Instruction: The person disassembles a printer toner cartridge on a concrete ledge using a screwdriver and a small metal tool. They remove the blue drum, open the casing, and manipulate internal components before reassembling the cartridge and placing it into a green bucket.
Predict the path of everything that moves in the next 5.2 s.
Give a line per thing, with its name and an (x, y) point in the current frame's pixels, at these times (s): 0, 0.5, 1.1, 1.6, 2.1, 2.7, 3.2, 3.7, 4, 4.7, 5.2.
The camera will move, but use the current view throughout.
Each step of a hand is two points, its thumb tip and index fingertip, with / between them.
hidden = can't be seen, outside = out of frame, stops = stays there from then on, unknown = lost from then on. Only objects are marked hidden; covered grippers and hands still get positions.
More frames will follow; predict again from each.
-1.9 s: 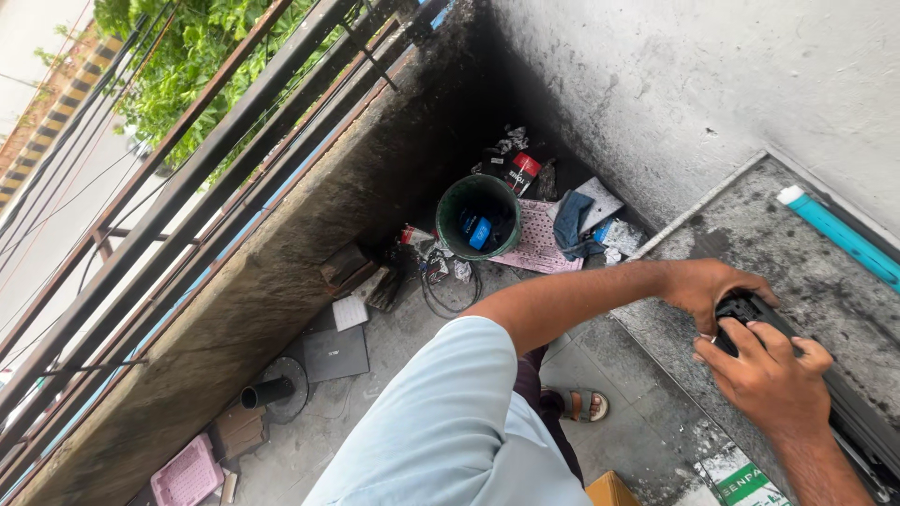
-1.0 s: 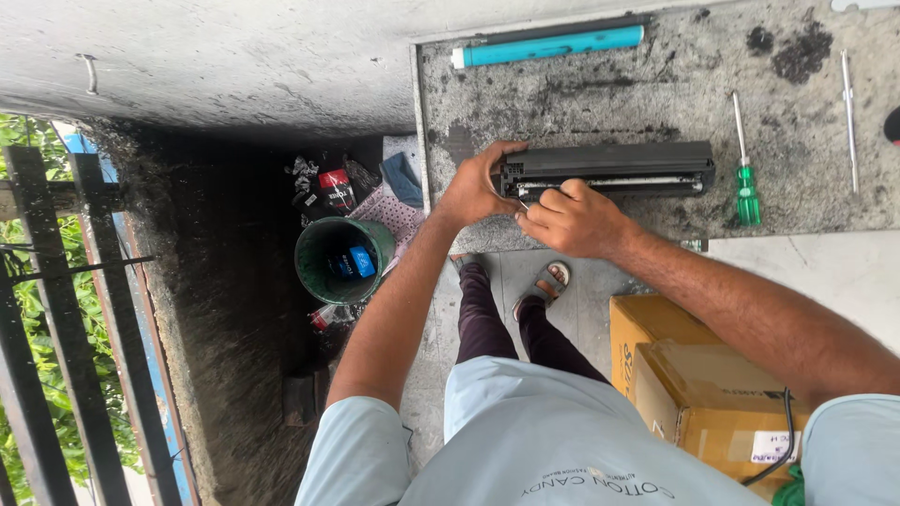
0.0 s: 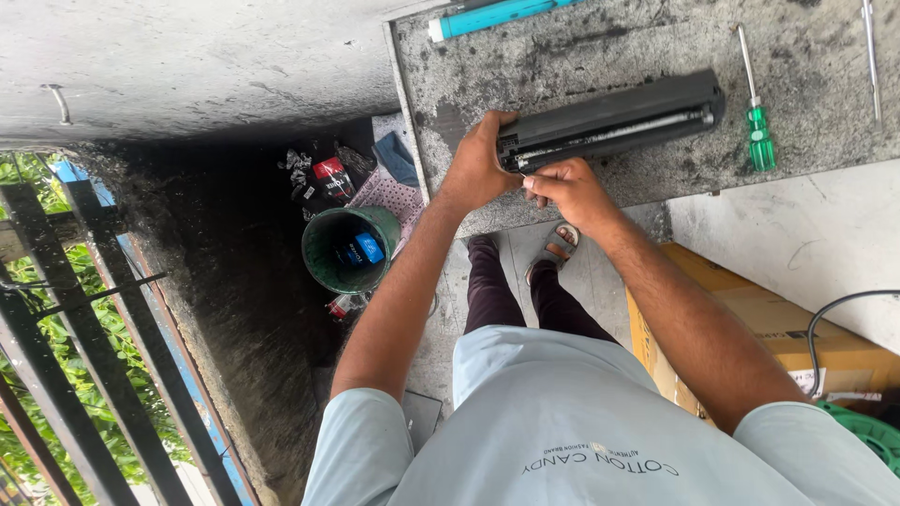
black toner cartridge: (610, 124) (618, 125) (631, 143) (623, 143) (621, 121) (616, 144) (656, 128) (732, 110) (663, 118) (589, 129) (585, 127)
small bent metal tool: (520, 177) (527, 177) (531, 179) (529, 175) (632, 209) (757, 210) (820, 160) outside (889, 159) (710, 153) (708, 148)
thin black roller: (613, 142) (622, 141) (633, 159) (626, 153) (622, 135) (632, 160) hidden hidden hidden hidden hidden
left hand: (527, 181)/(511, 113) (536, 178)/(523, 114) (536, 186)/(543, 110) (535, 184)/(542, 108) (528, 171)/(538, 97) (562, 192)/(593, 105) (686, 166)/(756, 87) (727, 139)/(849, 18) (666, 150)/(761, 59) (616, 156)/(685, 86) (613, 153)/(682, 87)
right hand: (528, 185)/(526, 195) (531, 179)/(529, 193) (534, 188)/(531, 194) (533, 184)/(529, 185) (641, 227)/(632, 200) (753, 210)/(756, 200) (833, 157)/(829, 150) outside (895, 167)/outside (726, 151)/(722, 150) (725, 151)/(720, 150)

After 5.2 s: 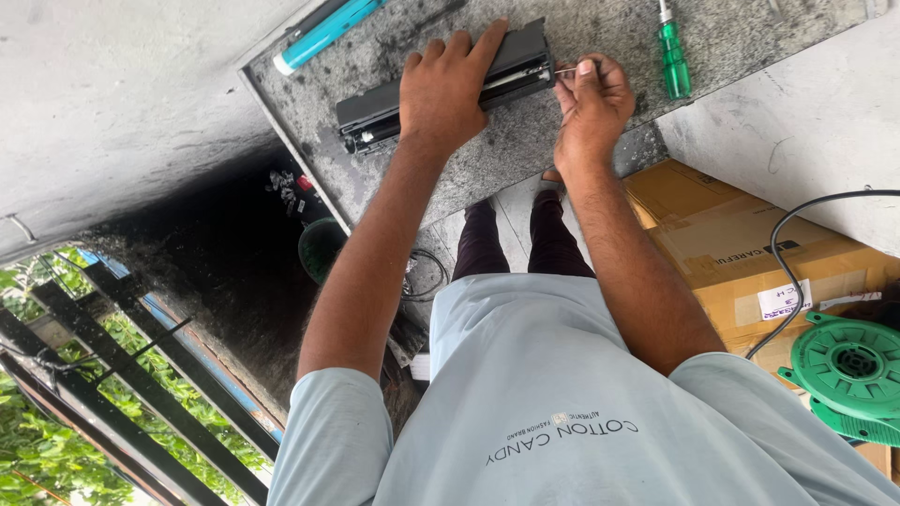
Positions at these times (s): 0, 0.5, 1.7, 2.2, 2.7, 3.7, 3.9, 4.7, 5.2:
small bent metal tool: (567, 70) (564, 75) (558, 67) (555, 60) (561, 56) (561, 58) (563, 57) (561, 51) (560, 50)
left hand: (476, 107)/(504, 20) (370, 166)/(353, 161) (411, 143)/(348, 136) (398, 146)/(348, 136) (368, 139)/(344, 141) (367, 135)/(364, 140) (366, 135)/(360, 139) (352, 133)/(354, 147) (348, 118)/(358, 156)
right hand: (585, 68)/(580, 68) (578, 66)/(576, 68) (575, 57)/(569, 56) (571, 50)/(566, 52) (575, 47)/(570, 49) (575, 51)/(573, 54) (577, 48)/(574, 49) (575, 39)/(571, 41) (573, 36)/(569, 40)

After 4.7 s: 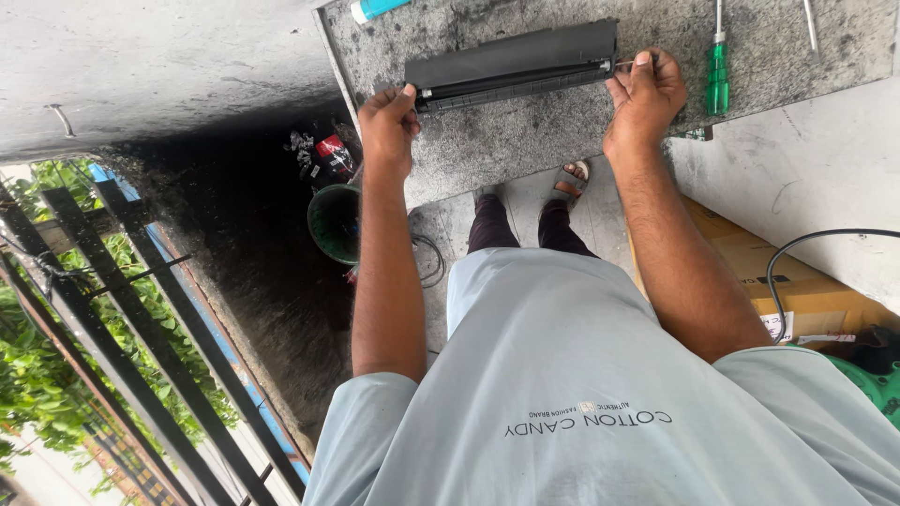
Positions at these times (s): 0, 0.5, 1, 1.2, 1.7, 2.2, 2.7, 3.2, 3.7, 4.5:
small bent metal tool: (626, 63) (624, 62) (624, 53) (625, 47) (622, 49) (624, 41) (620, 36) (621, 35) (624, 31) (425, 117)
thin black roller: (515, 80) (515, 81) (514, 71) (513, 71) (512, 73) (513, 70) (511, 67) (510, 65) (507, 66) (498, 73)
right hand: (641, 56)/(637, 57) (640, 53)/(635, 55) (641, 45)/(638, 45) (643, 41)/(638, 42) (634, 37)/(630, 40) (639, 31)/(635, 37) (632, 26)/(629, 32) (637, 26)/(632, 29) (643, 23)/(638, 26) (434, 126)/(440, 125)

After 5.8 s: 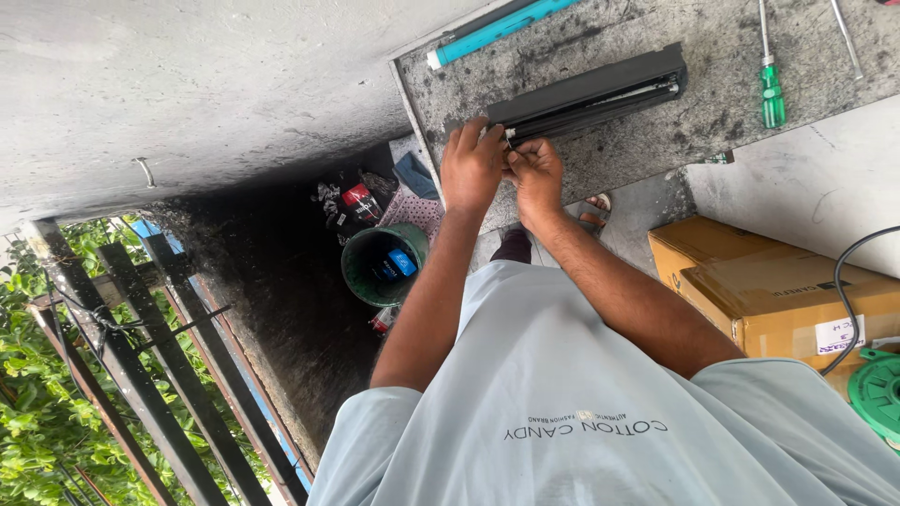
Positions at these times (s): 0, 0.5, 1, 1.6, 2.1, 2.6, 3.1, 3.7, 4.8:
black toner cartridge: (584, 96) (588, 80) (617, 68) (617, 68) (617, 68) (617, 68) (617, 68) (617, 68) (612, 60)
small bent metal tool: (512, 148) (687, 139) (728, 75) (723, 64) (722, 56) (723, 57) (739, 46) (738, 32) (709, 48)
thin black roller: (591, 110) (585, 94) (593, 95) (591, 90) (595, 87) (597, 90) (600, 84) (594, 73) (575, 32)
left hand: (499, 146)/(497, 130) (494, 132)/(499, 112) (510, 119)/(513, 109) (512, 116)/(514, 107) (516, 112)/(518, 98) (515, 118)/(514, 108) (505, 115)/(501, 110) (500, 110)/(502, 108) (486, 97)/(495, 98)
right hand: (511, 152)/(517, 150) (686, 136)/(686, 123) (735, 86)/(735, 75) (739, 62)/(730, 59) (737, 53)/(731, 53) (734, 53)/(727, 49) (757, 41)/(749, 41) (752, 28)/(745, 22) (715, 46)/(712, 39)

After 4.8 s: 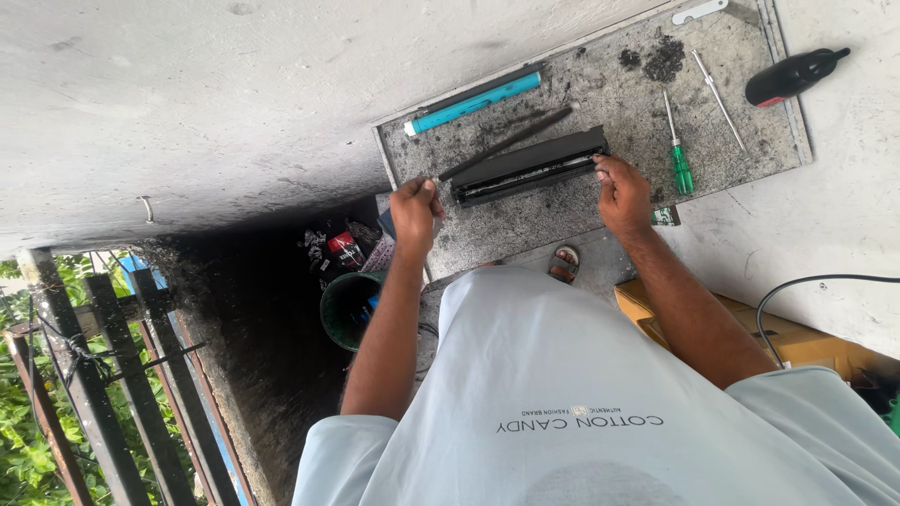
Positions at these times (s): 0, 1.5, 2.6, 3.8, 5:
black toner cartridge: (529, 167) (531, 164) (544, 153) (543, 153) (561, 137)
small bent metal tool: (598, 169) (601, 169) (643, 155) (630, 151) (606, 52)
thin black roller: (506, 143) (527, 101) stops
left hand: (430, 182)/(438, 184) (549, 173)/(551, 151) (622, 141)/(596, 112) (623, 143)/(599, 109) (557, 164)/(561, 111)
right hand: (602, 168)/(599, 163) (605, 171)/(602, 161) (644, 157)/(644, 148) (637, 151)/(637, 147) (619, 50)/(618, 14)

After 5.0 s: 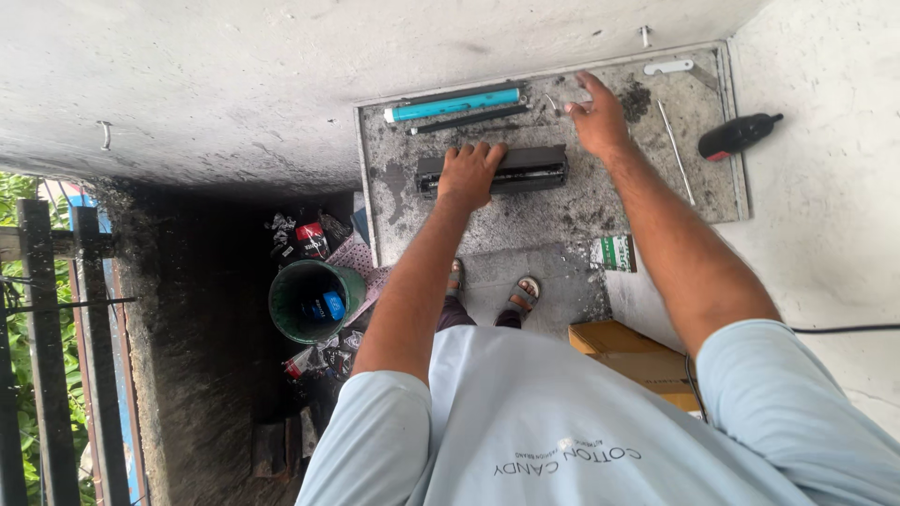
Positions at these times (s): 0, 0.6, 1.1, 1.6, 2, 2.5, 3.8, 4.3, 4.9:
black toner cartridge: (495, 170) (490, 169) (513, 189) (519, 187) (500, 243) (407, 291) (137, 338) (186, 293) (205, 272)
left hand: (483, 195)/(500, 146) (445, 192)/(465, 148) (458, 221)/(458, 163) (459, 222)/(455, 166) (433, 279)/(424, 224) (348, 336)/(322, 282) (139, 379)/(95, 364) (194, 314)/(184, 288) (217, 287)/(215, 270)
right hand: (564, 107)/(573, 74) (549, 205)/(550, 153) (560, 214)/(570, 163) (565, 215)/(580, 159) (553, 269)/(573, 215) (478, 313)/(479, 253) (258, 308)/(252, 264) (389, 330)/(401, 303) (416, 349)/(429, 331)

